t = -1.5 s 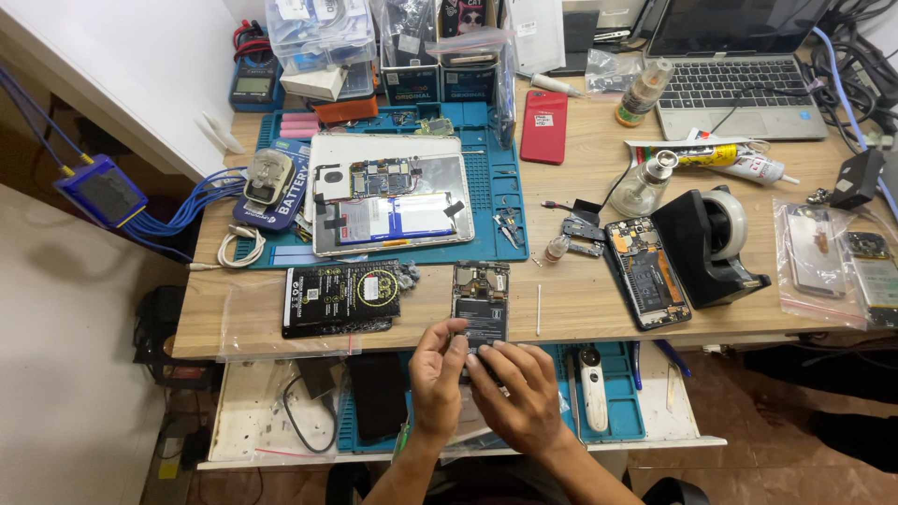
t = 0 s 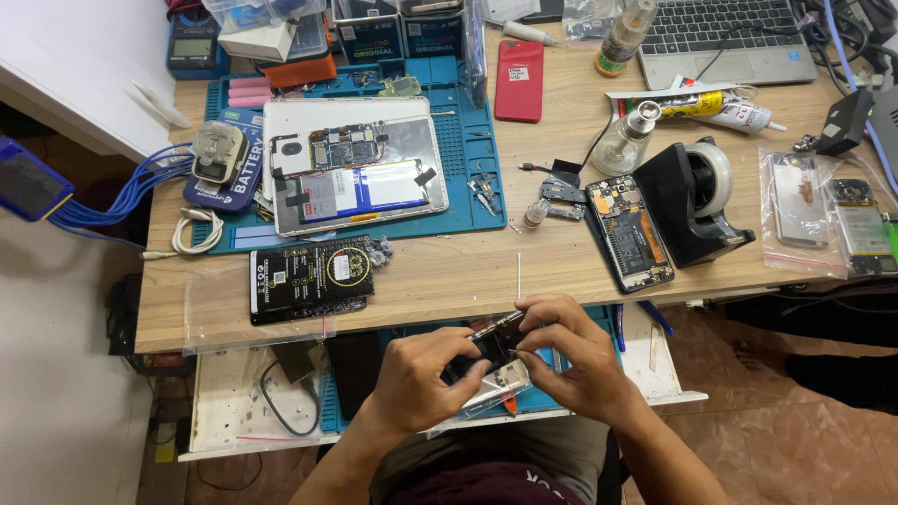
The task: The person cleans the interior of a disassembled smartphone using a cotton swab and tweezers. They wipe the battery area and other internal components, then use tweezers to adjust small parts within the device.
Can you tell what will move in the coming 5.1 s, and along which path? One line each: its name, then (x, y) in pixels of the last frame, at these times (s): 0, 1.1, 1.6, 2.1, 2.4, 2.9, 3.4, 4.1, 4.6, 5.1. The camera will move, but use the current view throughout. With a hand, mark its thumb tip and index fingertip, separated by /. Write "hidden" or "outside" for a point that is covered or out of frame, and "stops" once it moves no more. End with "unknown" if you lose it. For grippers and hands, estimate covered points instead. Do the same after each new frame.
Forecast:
disassembled smartphone with black battery: (491, 345) (476, 287) stops
left hand: (486, 361)/(475, 355) (466, 299)/(475, 276) (468, 290)/(470, 288) (475, 284)/(478, 277) (474, 282)/(479, 276) (475, 285)/(482, 279) (473, 289)/(481, 277) (476, 288)/(479, 288) stops
right hand: (520, 351)/(525, 349) (495, 288)/(493, 291) (491, 295)/(489, 297) (488, 280)/(487, 279) (489, 278)/(488, 280) (490, 281)/(488, 281) (494, 281)/(491, 281) (495, 285)/(488, 288) (497, 287)/(490, 290) (487, 297)/(486, 298)

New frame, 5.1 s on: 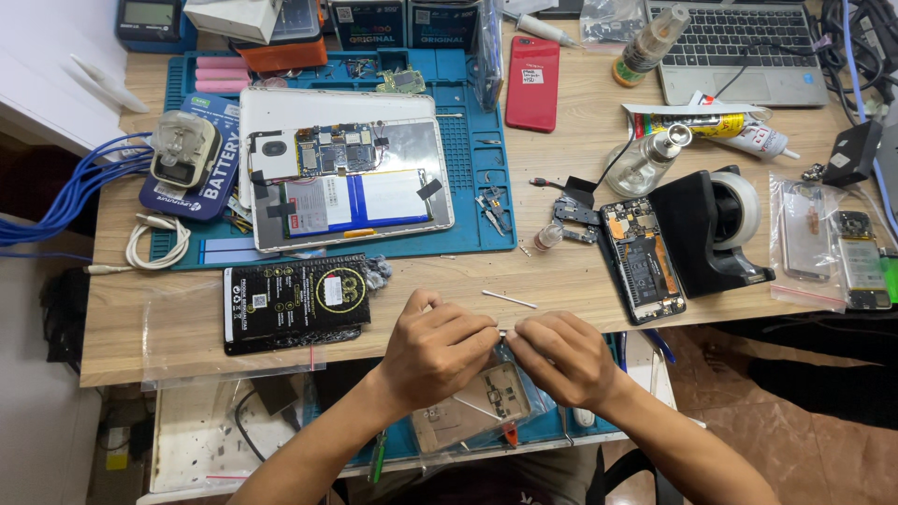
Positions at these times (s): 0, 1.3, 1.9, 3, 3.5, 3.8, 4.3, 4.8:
disassembled smartphone with black battery: (502, 335) (505, 343) (519, 372) (524, 396) (520, 384) (508, 374) (481, 326) (499, 338)
left hand: (494, 334)/(500, 337) (491, 339)/(488, 342) (495, 365)/(494, 366) (496, 392)/(498, 400) (491, 383)/(488, 379) (473, 366)/(469, 363) (449, 306)/(447, 309) (482, 313)/(480, 313)
right hand: (509, 346)/(507, 345) (529, 363)/(550, 297) (520, 374)/(526, 336) (520, 403)/(528, 358) (520, 392)/(534, 351) (528, 400)/(513, 352) (609, 414)/(610, 417) (588, 424)/(594, 418)

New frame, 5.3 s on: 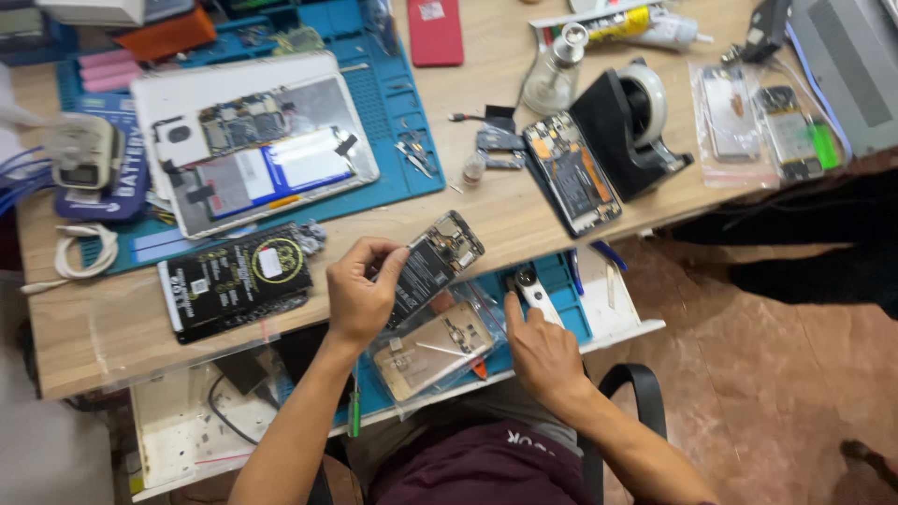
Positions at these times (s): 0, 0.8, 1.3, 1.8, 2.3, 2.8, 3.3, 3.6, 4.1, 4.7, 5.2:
disassembled smartphone with black battery: (427, 268) (417, 256) (421, 254) (420, 266) (420, 275) (416, 301) (410, 289) (407, 250) (410, 264) (420, 278) (416, 272)
metal tweezers: (518, 293) (523, 246) (495, 224) (489, 235) (489, 241) (502, 286) (511, 290) (498, 236) (503, 233) (510, 244) (506, 252)
left hand: (403, 247)/(401, 248) (405, 250)/(402, 249) (402, 253)/(396, 259) (398, 260)/(394, 263) (403, 270)/(398, 265) (401, 292)/(399, 280) (401, 286)/(396, 280) (398, 247)/(392, 243) (402, 241)/(404, 242) (417, 270)/(416, 249) (411, 267)/(411, 250)
right hand: (526, 338)/(513, 296) (514, 255)/(506, 242) (480, 235)/(480, 226) (473, 253)/(472, 236) (469, 254)/(471, 243) (487, 301)/(482, 288) (496, 304)/(493, 291) (484, 249)/(482, 235) (484, 245)/(484, 232) (496, 252)/(494, 244) (496, 265)/(490, 250)

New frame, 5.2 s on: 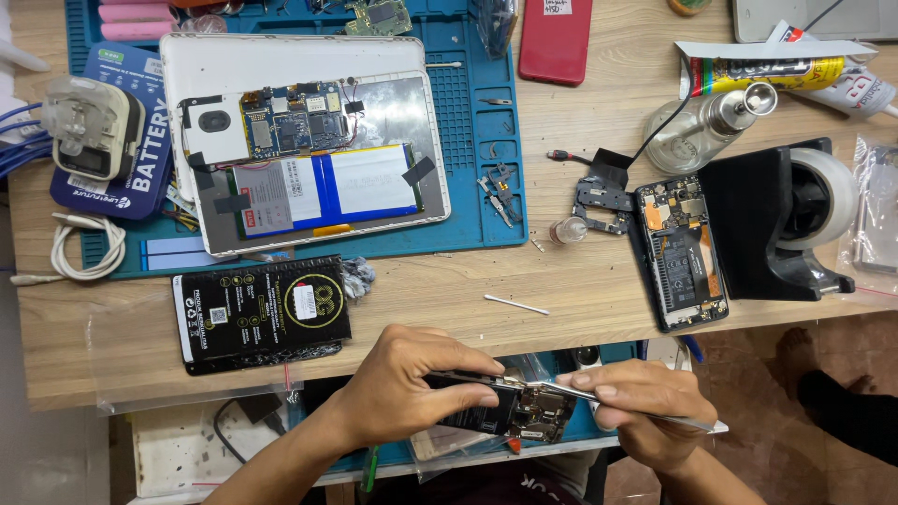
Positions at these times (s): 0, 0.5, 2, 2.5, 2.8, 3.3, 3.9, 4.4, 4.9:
disassembled smartphone with black battery: (502, 407) (499, 376) (508, 380) (508, 388) (510, 391) (514, 390) (515, 392) (508, 393) (506, 395)
metal tweezers: (620, 405) (618, 370) (632, 364) (639, 385) (640, 383) (640, 376) (639, 376) (631, 357) (624, 344)
left hand: (498, 398)/(500, 373) (495, 367)/(495, 348) (510, 371)/(512, 352) (510, 382)/(510, 365) (512, 386)/(513, 375) (511, 383)/(512, 367) (512, 387)/(516, 370) (511, 384)/(510, 369) (503, 376)/(512, 367)
right hand: (602, 416)/(598, 393) (598, 377)/(594, 358) (609, 376)/(610, 361) (616, 400)/(609, 377) (615, 397)/(611, 378) (619, 395)/(611, 371) (618, 395)/(612, 372) (615, 368)/(610, 352) (616, 353)/(603, 341)

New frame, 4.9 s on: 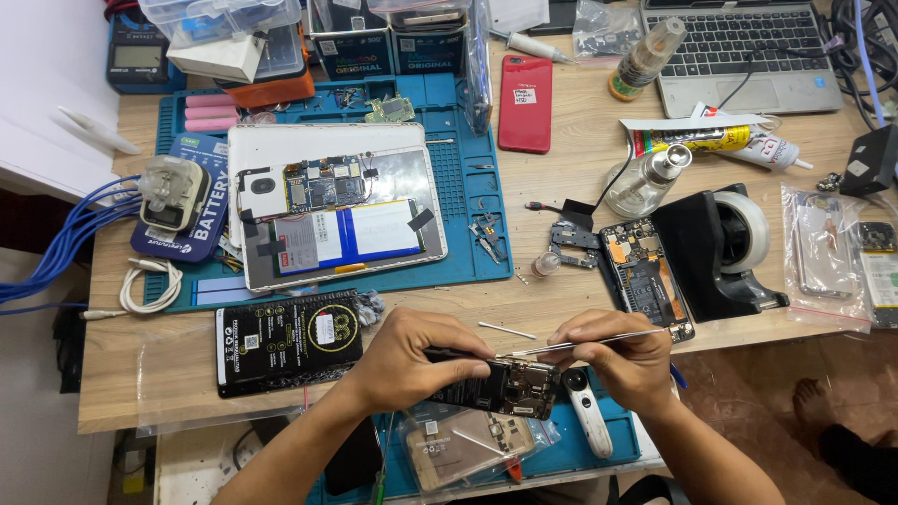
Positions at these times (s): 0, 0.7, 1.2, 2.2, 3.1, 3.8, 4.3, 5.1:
metal tweezers: (586, 342) (583, 343) (582, 338) (583, 354) (596, 368) (600, 380) (602, 386) (545, 417)
left hand: (488, 369)/(495, 360) (486, 370)/(493, 355) (484, 369)/(493, 353) (488, 377)/(487, 357) (491, 384)/(493, 369) (493, 387)/(494, 381) stops
right hand: (580, 349)/(571, 342) (575, 352)/(567, 342) (578, 346)/(571, 339) (575, 361)/(571, 347) (576, 380)/(575, 364) (574, 392)/(575, 373) (582, 399)/(577, 381) (525, 392)/(514, 376)

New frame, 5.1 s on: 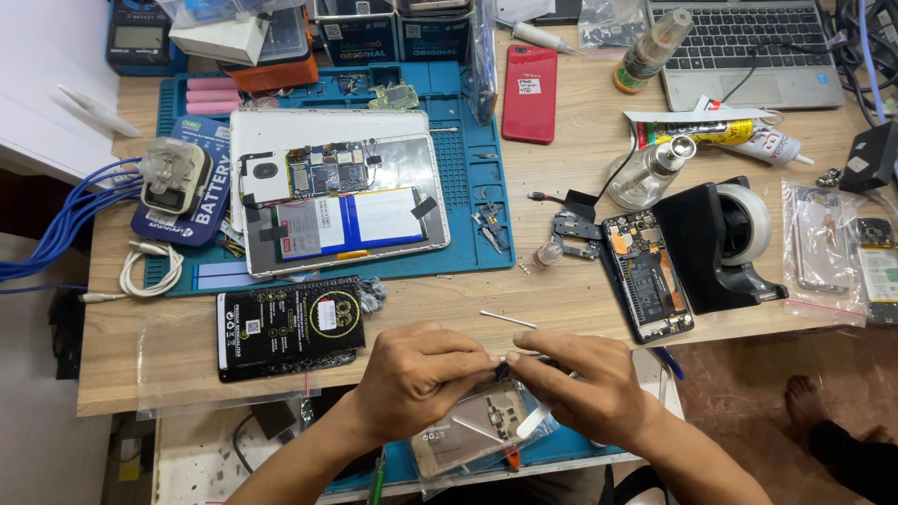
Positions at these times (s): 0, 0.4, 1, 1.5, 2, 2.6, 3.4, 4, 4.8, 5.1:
disassembled smartphone with black battery: (501, 369) (495, 374) (481, 373) (482, 376) (491, 379) (491, 384) (489, 386) (488, 386) (499, 366) (510, 378)
metal tweezers: (547, 401) (537, 406) (532, 413) (529, 414) (529, 420) (522, 424) (528, 431) (536, 436) (550, 399) (564, 392)
left hand: (493, 369)/(500, 364) (485, 371)/(492, 366) (485, 379)/(481, 356) (485, 379)/(482, 359) (491, 388)/(482, 371) (487, 386)/(484, 374) (485, 388)/(481, 379) (487, 391)/(482, 376) (477, 383)/(459, 362) (467, 414)/(485, 379)
right hand: (527, 376)/(517, 361) (518, 379)/(505, 364) (522, 386)/(501, 368) (525, 390)/(501, 372) (522, 385)/(512, 383) (514, 387)/(503, 384) (513, 393)/(501, 385) (513, 397)/(508, 382) (517, 387)/(530, 323) (524, 382)/(516, 331)

